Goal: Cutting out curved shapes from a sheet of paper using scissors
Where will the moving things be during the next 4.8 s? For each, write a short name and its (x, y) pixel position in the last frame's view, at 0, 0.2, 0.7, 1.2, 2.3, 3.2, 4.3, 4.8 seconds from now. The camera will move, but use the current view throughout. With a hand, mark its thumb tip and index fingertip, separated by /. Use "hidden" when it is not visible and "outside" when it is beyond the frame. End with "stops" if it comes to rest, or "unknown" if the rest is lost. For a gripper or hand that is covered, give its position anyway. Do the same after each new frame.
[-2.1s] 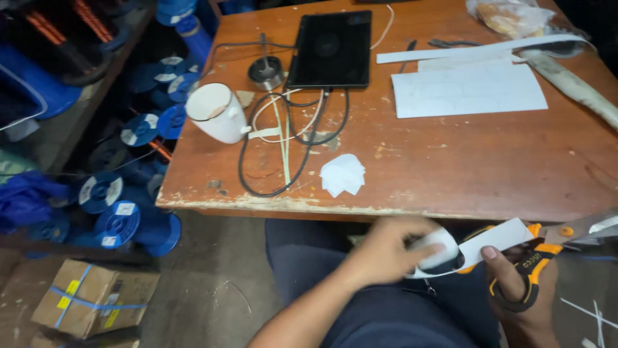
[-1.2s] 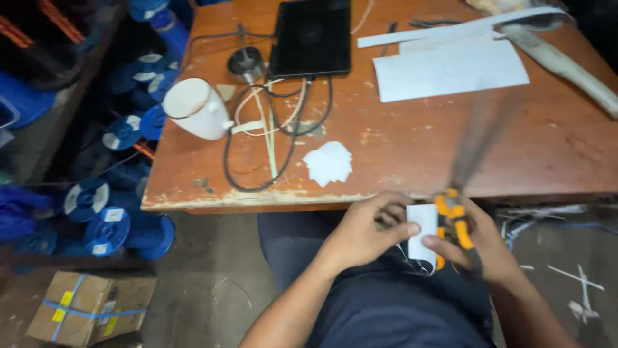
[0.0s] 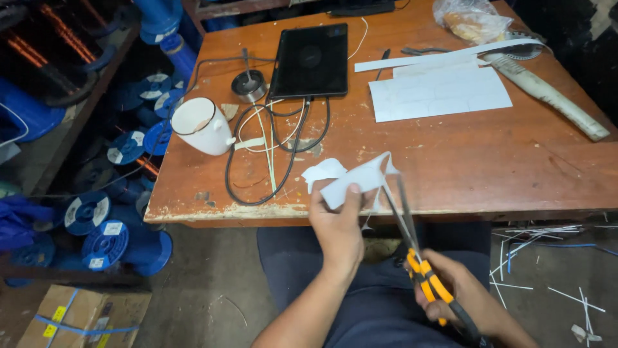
orange and black scissors: (414, 253) (412, 236) (407, 235) (404, 235) stops
small white paper piece: (355, 182) (369, 195) (371, 199) (369, 199) (370, 198) (367, 198) (363, 197) (359, 194)
left hand: (353, 185)/(340, 190) (367, 196)/(354, 203) (371, 199)/(358, 208) (369, 199)/(356, 204) (369, 199)/(358, 208) (367, 197)/(355, 204) (363, 196)/(350, 207) (358, 193)/(347, 199)
right hand: (425, 314)/(408, 274) (408, 283)/(400, 251) (399, 285)/(393, 249) (398, 286)/(392, 246) (400, 287)/(389, 247) (399, 281)/(393, 251) (398, 281)/(394, 253) (398, 284)/(394, 257)

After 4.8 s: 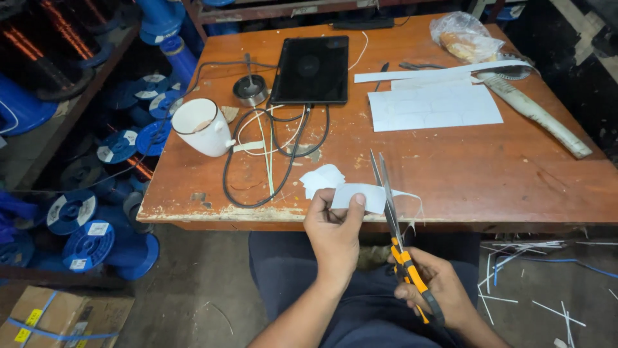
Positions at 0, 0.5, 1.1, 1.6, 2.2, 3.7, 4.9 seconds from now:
small white paper piece: (359, 198) (359, 198) (358, 200) (371, 213) (365, 210) (364, 202) (367, 200)
left hand: (358, 197)/(347, 202) (358, 196)/(348, 197) (367, 197)/(370, 203) (380, 208)/(379, 221) (375, 207)/(375, 218) (371, 205)/(363, 220) (369, 197)/(359, 220)
right hand: (392, 289)/(389, 263) (393, 293)/(389, 264) (394, 296)/(389, 266) (401, 302)/(385, 257) (395, 296)/(386, 265) (389, 298)/(388, 272) (387, 297)/(385, 273)

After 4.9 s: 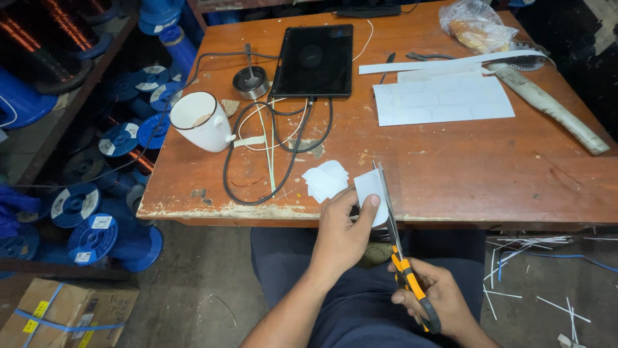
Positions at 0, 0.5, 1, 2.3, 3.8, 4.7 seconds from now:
small white paper piece: (372, 198) (370, 199) (384, 215) (385, 218) (360, 223) (354, 214)
left hand: (374, 196)/(364, 219) (371, 189)/(364, 213) (384, 204)/(375, 229) (388, 206)/(378, 230) (372, 217)/(352, 228) (364, 215)/(346, 218)

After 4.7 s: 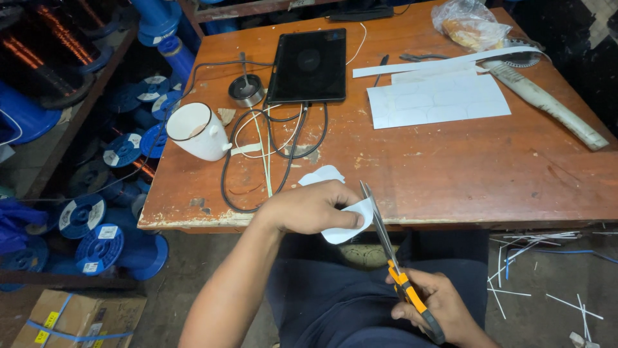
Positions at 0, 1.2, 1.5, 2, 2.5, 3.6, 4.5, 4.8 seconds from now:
orange and black scissors: (394, 265) (499, 192) (496, 167) (469, 167) (454, 167) (448, 165) stops
stack of white paper cutouts: (322, 178) (324, 186) (323, 186) (339, 215) (315, 171) (337, 143) (340, 147) (343, 147)
left hand: (359, 221)/(341, 225) (310, 180)/(304, 168) (341, 214)/(322, 171) (331, 215)/(345, 193) (319, 162)/(338, 169) (348, 139)/(350, 132) (334, 133)/(346, 123) (339, 127)/(346, 114)
right hand: (390, 312)/(387, 285) (484, 234)/(491, 203) (525, 201)/(508, 165) (502, 201)/(482, 165) (498, 196)/(469, 159) (343, 175)/(343, 99) (334, 172)/(330, 116) (338, 167)/(337, 115)

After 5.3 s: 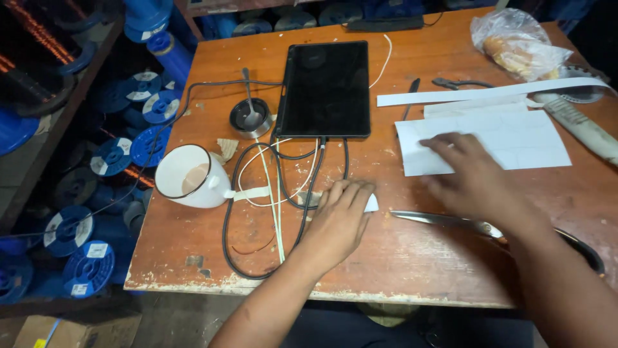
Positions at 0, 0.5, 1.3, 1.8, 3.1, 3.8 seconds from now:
orange and black scissors: (491, 229) (491, 229) (491, 229) (502, 241) (526, 333) (494, 337)
stack of white paper cutouts: (367, 203) (359, 213) stops
white sheet with traced outlines: (483, 142) (479, 145) (473, 152) (462, 150) (371, 312) (352, 315)
left hand: (369, 215)/(375, 188) (325, 181)/(336, 165) (423, 172)/(387, 139) (403, 168)/(413, 147) outside/(283, 305) outside/(373, 347)
right hand: (425, 181)/(423, 142) (456, 175)/(472, 125) (512, 205)/(513, 203) (540, 279)/(530, 244) outside/(482, 327) outside/(452, 332)

